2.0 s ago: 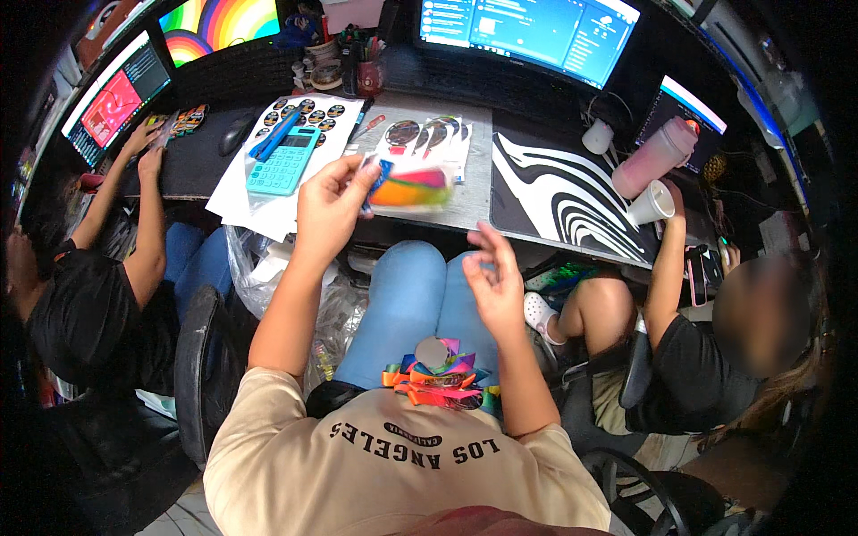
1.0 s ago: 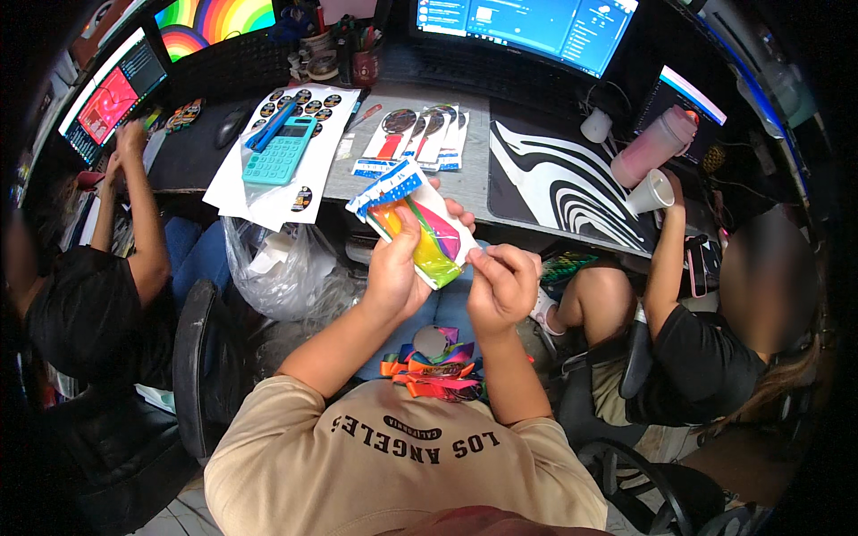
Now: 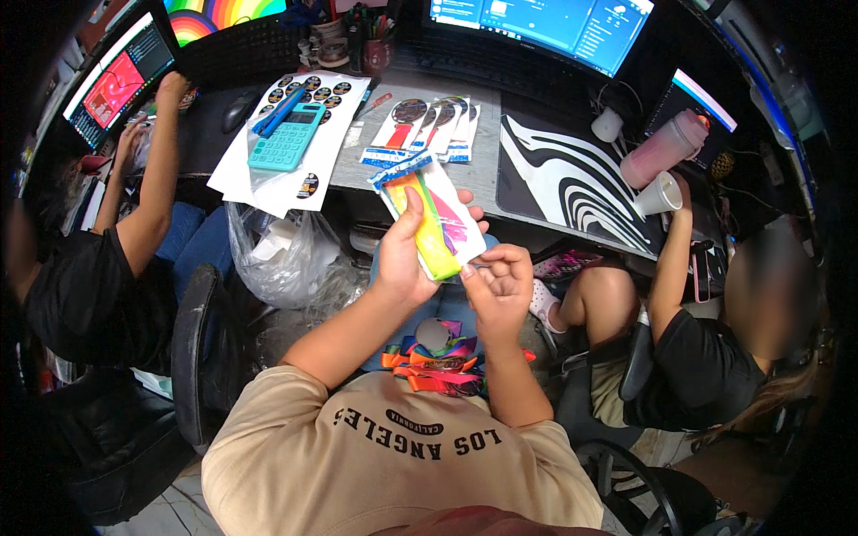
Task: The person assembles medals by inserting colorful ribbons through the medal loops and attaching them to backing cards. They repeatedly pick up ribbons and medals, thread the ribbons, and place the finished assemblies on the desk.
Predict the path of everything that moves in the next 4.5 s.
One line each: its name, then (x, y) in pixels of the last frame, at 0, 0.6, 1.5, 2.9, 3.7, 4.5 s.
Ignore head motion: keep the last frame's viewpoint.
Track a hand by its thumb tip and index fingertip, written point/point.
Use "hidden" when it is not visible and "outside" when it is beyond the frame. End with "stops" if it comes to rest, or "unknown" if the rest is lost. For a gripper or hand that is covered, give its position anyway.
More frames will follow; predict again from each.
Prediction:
medal with rainbow ribbon: (432, 228) (433, 264) (429, 325) stops
medal with rainbow ribbon: (401, 129) (401, 129) (401, 129) (403, 221) (412, 236) (406, 247)
white backing card: (446, 217) (446, 251) (274, 256) hidden hidden hidden
white backing card: hidden hidden hidden (403, 215) (417, 232) (407, 242)
left hand: (404, 191)/(448, 185) (316, 182)/(336, 153) (273, 253)/(260, 246) (373, 182)/(396, 160) (396, 187)/(423, 178) (299, 186)/(328, 155)
right hand: (464, 267)/(484, 253) (478, 283)/(486, 270) (431, 270)/(437, 250) (449, 237)/(456, 220) (447, 288)/(456, 292) (454, 270)/(466, 242)

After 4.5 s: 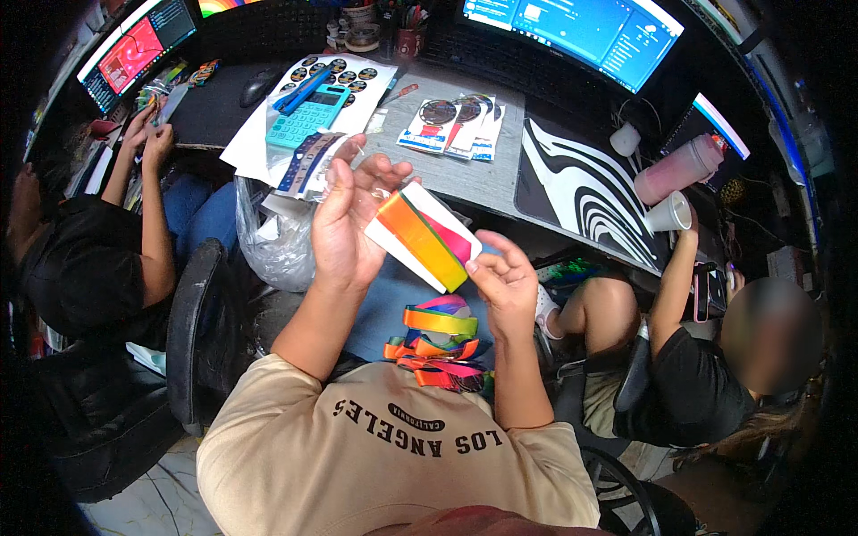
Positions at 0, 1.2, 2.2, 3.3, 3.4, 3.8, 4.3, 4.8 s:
medal with rainbow ribbon: (425, 239) (434, 321) stops
medal with rainbow ribbon: (430, 125) (432, 122) (418, 209) (446, 239) (446, 239) (414, 217) (417, 214) (419, 225)
white backing card: (424, 234) (265, 197) hidden hidden hidden hidden hidden hidden
white backing card: hidden hidden (420, 192) (453, 221) (453, 220) (417, 200) (420, 197) (420, 209)
left hand: (323, 165)/(356, 138) (273, 198)/(247, 204) (405, 184)/(424, 160) (433, 203)/(458, 182) (430, 199)/(454, 181) (402, 189)/(416, 163) (382, 175)/(419, 158) (407, 201)/(422, 170)
right hand: (469, 267)/(482, 240) (444, 162)/(443, 138) (473, 240)/(482, 214) (503, 292)/(510, 291) (505, 292)/(510, 289) (457, 269)/(459, 256) (452, 259)/(467, 253) (471, 257)/(475, 248)

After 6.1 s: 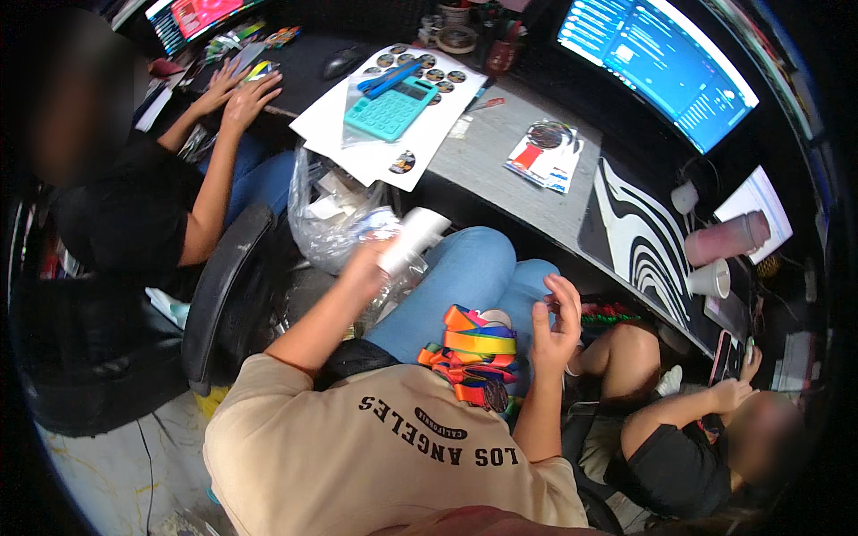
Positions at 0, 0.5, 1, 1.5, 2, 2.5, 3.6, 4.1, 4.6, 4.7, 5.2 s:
medal with rainbow ribbon: (536, 149) (536, 149) (537, 160) (533, 151) (549, 195) (523, 301) (481, 336) stops
medal with rainbow ribbon: (563, 163) (563, 163) (563, 163) (563, 163) (563, 163) (563, 163) (563, 163) (568, 159) (587, 199) (590, 211) (557, 223)
white backing card: (413, 240) (320, 179) hidden hidden hidden hidden hidden hidden hidden hidden hidden
white backing card: hidden hidden hidden hidden (549, 174) (518, 275) (312, 189) hidden hidden hidden hidden
clear wrapper with blue header: hidden hidden (554, 155) (609, 216) (574, 264) (549, 298) (310, 193) hidden hidden hidden hidden
left hand: (394, 238)/(398, 229) (336, 175)/(329, 182) (473, 237)/(438, 182) (525, 189)/(518, 140) (519, 166)/(523, 160) (505, 274)/(511, 269) (312, 195)/(297, 197) (306, 178)/(287, 178) (529, 223)/(518, 129) (552, 223)/(539, 143) (517, 180)/(539, 163)
right hand: (534, 301)/(544, 283) (541, 190)/(547, 176) (582, 179)/(584, 176) (625, 231)/(629, 223) (611, 272)/(616, 263) (581, 293)/(583, 286) (546, 170)/(573, 168) (564, 177)/(572, 172) (577, 171)/(579, 155) (584, 179)/(588, 157) (560, 255)/(570, 235)

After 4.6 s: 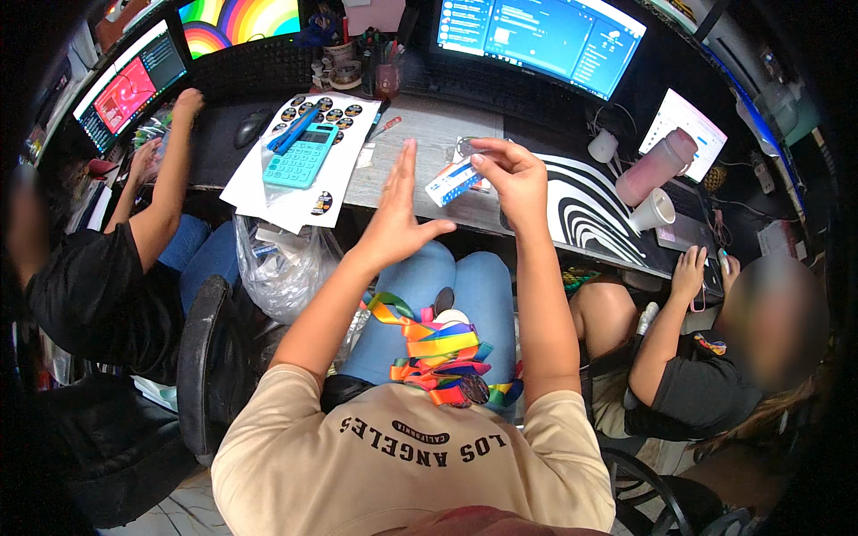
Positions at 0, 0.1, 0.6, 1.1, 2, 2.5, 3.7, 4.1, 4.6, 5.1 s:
medal with rainbow ribbon: (456, 178) (458, 188) (439, 209) (445, 233) (447, 248) (436, 246) (441, 337) stops
white backing card: hidden hidden (439, 199) (439, 218) (451, 237) (436, 230) (373, 285) (247, 234) hidden hidden
left hand: (446, 221)/(409, 141) (464, 213)/(432, 146) (416, 186)/(437, 164) (426, 209)/(444, 180) (433, 210)/(466, 199) (418, 233)/(431, 182) (389, 300)/(379, 272) (257, 232)/(256, 235) (463, 410)/(479, 381) (417, 497)/(433, 491)
right hand: (474, 159)/(472, 144) (478, 164)/(478, 143) (481, 240)/(485, 218) (490, 251)/(494, 247) (476, 312)/(489, 308) (478, 274)/(501, 256) (441, 314)/(444, 297) (483, 214)/(486, 193) (490, 197)/(492, 176) (487, 188)/(490, 177)

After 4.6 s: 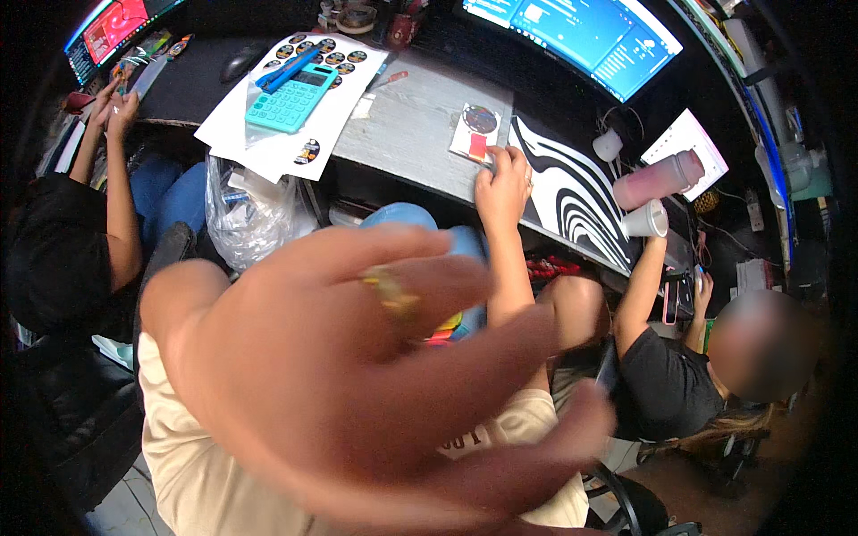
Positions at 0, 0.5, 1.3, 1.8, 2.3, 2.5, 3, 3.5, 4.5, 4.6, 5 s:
medal with rainbow ribbon: (476, 133) (476, 133) (465, 204) (444, 203) (437, 204) (433, 202) (442, 206) (444, 212) (440, 219) (440, 219) (431, 194)
white backing card: hidden hidden (479, 213) (454, 199) (447, 198) (443, 196) (452, 205) (452, 212) (453, 209) (453, 209) (436, 193)
left hand: (475, 423)/(499, 396) (424, 518)/(449, 517) (492, 211)/(510, 179) (441, 182)/(474, 160) (425, 184)/(462, 159) (422, 186)/(461, 158) (430, 181)/(468, 171) (441, 186)/(472, 190) (438, 215)/(462, 189) (441, 217)/(464, 191) (398, 159)/(448, 157)
right hand: (488, 172)/(494, 151) (487, 162)/(491, 151) (528, 168)/(527, 148) (495, 233)/(507, 223) (500, 236)/(510, 231) (495, 242)/(509, 224) (499, 259)/(504, 265) (476, 281)/(484, 291) (458, 276)/(469, 268) (457, 276)/(467, 269) (450, 288)/(454, 287)

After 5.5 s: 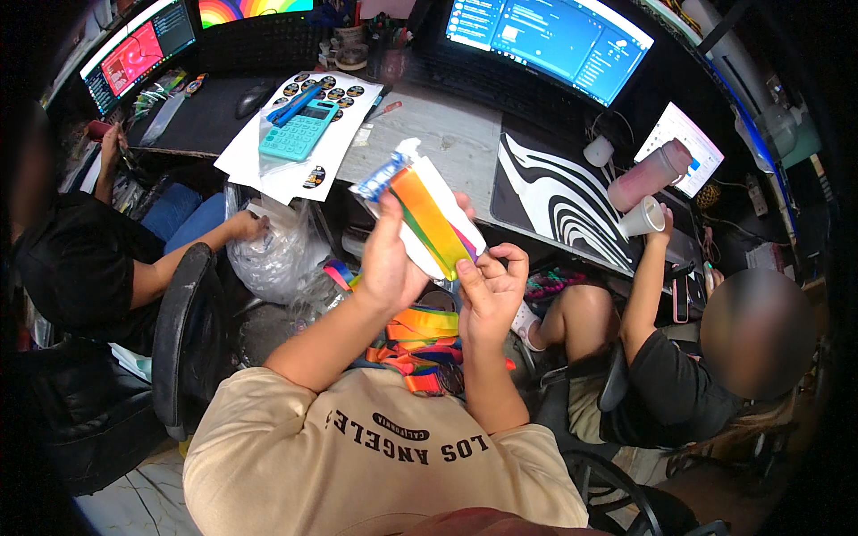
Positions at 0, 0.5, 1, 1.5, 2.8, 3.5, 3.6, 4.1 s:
medal with rainbow ribbon: (429, 221) (424, 319) (415, 320) stops
white backing card: (432, 214) (428, 304) (323, 255) (267, 230) hidden hidden hidden hidden
left hand: (372, 188)/(435, 175) (246, 182)/(280, 152) (334, 259)/(326, 244) (291, 246)/(285, 233) (493, 382)/(540, 357) (314, 165)/(294, 122) (313, 181)/(294, 129) (295, 207)/(314, 161)
right hand: (462, 263)/(495, 247) (463, 319)/(465, 315) (432, 295)/(444, 266) (502, 283)/(517, 267) (481, 239)/(453, 218) (384, 180)/(393, 160) (369, 157)/(373, 154) (344, 159)/(349, 153)

